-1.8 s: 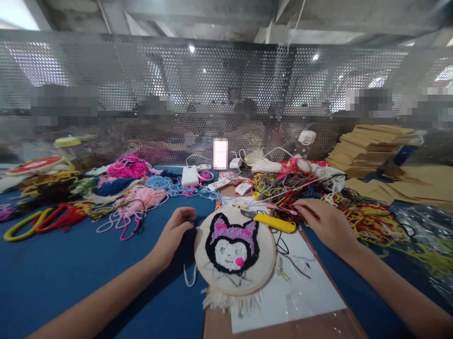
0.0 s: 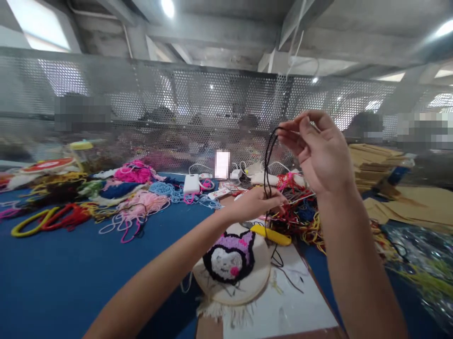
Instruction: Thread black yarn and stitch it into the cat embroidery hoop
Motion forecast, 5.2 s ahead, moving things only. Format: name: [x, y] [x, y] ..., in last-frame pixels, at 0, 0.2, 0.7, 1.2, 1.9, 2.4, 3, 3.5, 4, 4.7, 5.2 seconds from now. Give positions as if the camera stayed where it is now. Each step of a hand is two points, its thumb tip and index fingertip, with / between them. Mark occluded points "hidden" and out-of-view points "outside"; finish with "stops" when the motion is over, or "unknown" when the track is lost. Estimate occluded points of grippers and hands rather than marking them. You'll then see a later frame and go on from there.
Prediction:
black yarn strand: [268, 160] [267, 163] [255, 173] [251, 180] [249, 184] [238, 191] [198, 171] [200, 174] [196, 184] [224, 185] [222, 194]
yellow thread snips: [268, 234] [268, 234] [268, 234] [268, 234] [268, 234] [268, 234] [268, 234] [268, 234] [266, 232] [242, 184] [242, 183]
left hand: [287, 200]/[291, 204] [259, 194]/[268, 198] [234, 200]/[241, 192] [219, 173]/[226, 180] [257, 187]/[263, 193] [240, 175]/[246, 179] [198, 154]/[207, 154] [199, 156]/[207, 156] [198, 167]/[202, 167] [228, 183]/[231, 187] [230, 184]/[231, 189]
right hand: [303, 119]/[297, 121] [309, 127]/[309, 129] [284, 147]/[284, 148] [277, 162]/[278, 164] [254, 169]/[254, 171] [260, 164]/[260, 165] [253, 189]/[255, 191] [255, 208]/[258, 205] [256, 232]/[254, 220] [236, 186]/[236, 182] [237, 184]/[239, 180]

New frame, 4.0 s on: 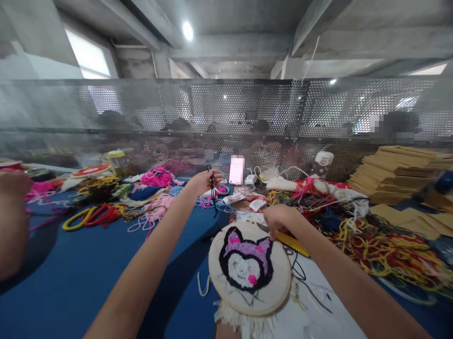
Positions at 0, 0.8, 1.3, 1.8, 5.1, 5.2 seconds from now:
black yarn strand: [212, 187] [240, 189] [237, 198] [230, 203] [193, 171] [193, 172]
yellow thread snips: [285, 239] [258, 188] [258, 187] [327, 163] [273, 231] [273, 231]
left hand: [214, 171]/[218, 171] [244, 187]/[246, 190] [245, 188]/[247, 193] [243, 184]/[245, 189] [195, 154]/[201, 153] [196, 155]/[203, 154]
right hand: [273, 238]/[271, 226] [252, 190]/[251, 187] [252, 188]/[255, 185] [315, 161]/[319, 163] [208, 317]/[197, 329] [234, 242]/[235, 248]

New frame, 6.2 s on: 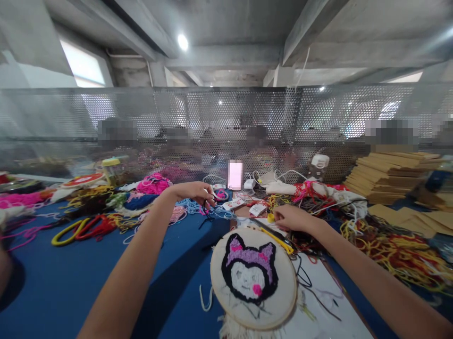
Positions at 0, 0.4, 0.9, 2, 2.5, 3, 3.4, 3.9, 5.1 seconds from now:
black yarn strand: [207, 207] [202, 202] [188, 162] [240, 212] [237, 212] [244, 212] [248, 218] [254, 215] [350, 162]
left hand: [215, 198]/[212, 197] [199, 182]/[199, 185] [188, 162]/[188, 163] [258, 194]/[257, 199] [250, 198]/[254, 203] [251, 198]/[259, 199] [257, 200]/[262, 203] [259, 200]/[266, 198] [206, 190]/[205, 189]
right hand: [279, 224]/[279, 224] [272, 222]/[271, 223] [277, 197]/[278, 200] [256, 200]/[255, 206] [257, 200]/[259, 206] [261, 196]/[263, 202] [259, 203]/[262, 210] [261, 201]/[262, 206] [356, 146]/[371, 155]

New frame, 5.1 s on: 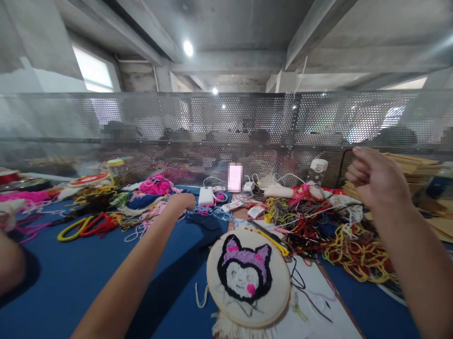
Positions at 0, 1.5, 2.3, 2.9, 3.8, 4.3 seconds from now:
black yarn strand: [341, 167] [246, 226] [242, 226] [246, 227] [247, 226] [253, 208]
left hand: [205, 191]/[204, 190] [261, 209]/[261, 215] [249, 199]/[250, 201] [261, 204]/[256, 209] [262, 204]/[259, 209] [255, 208]/[251, 212]
right hand: [346, 151]/[360, 161] [264, 201]/[268, 209] [259, 203]/[256, 205] [259, 204]/[255, 201] [261, 202]/[257, 201] [265, 208]/[258, 208]

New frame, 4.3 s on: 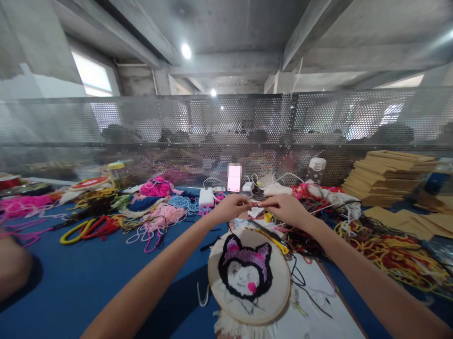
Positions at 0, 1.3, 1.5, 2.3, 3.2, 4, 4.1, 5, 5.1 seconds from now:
left hand: [255, 207]/[251, 211] [249, 211]/[247, 219] [251, 216]/[251, 221] [258, 221]/[256, 226] [249, 208]/[248, 212] [248, 212]/[247, 216] [250, 216]/[249, 219] [252, 214]/[253, 218] [253, 213]/[254, 218]
right hand: [265, 207]/[258, 207] [265, 220]/[259, 221] [264, 207]/[257, 205] [264, 205]/[258, 205] [258, 218]/[255, 219] [260, 219]/[253, 221] [260, 208]/[252, 208] [261, 202]/[255, 200] [260, 202]/[255, 199]

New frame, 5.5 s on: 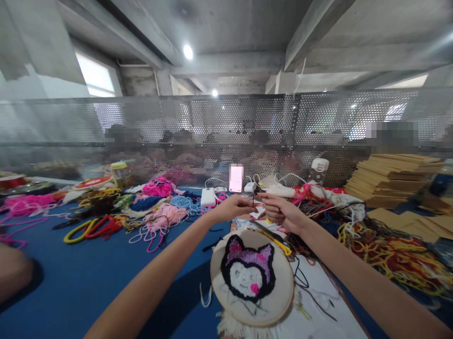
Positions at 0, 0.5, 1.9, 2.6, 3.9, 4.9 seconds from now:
black yarn strand: [253, 201] [255, 198] [259, 202] [260, 254] [270, 263] [254, 260]
left hand: [256, 210]/[256, 216] [258, 206]/[258, 214] [267, 205]/[269, 207] [262, 255]/[256, 271] [273, 265]/[269, 271] [260, 252]/[260, 255]
right hand: [263, 201]/[257, 197] [263, 197]/[258, 193] [259, 201]/[254, 202] [263, 253]/[251, 252] [275, 262]/[266, 263] [283, 252]/[277, 247]

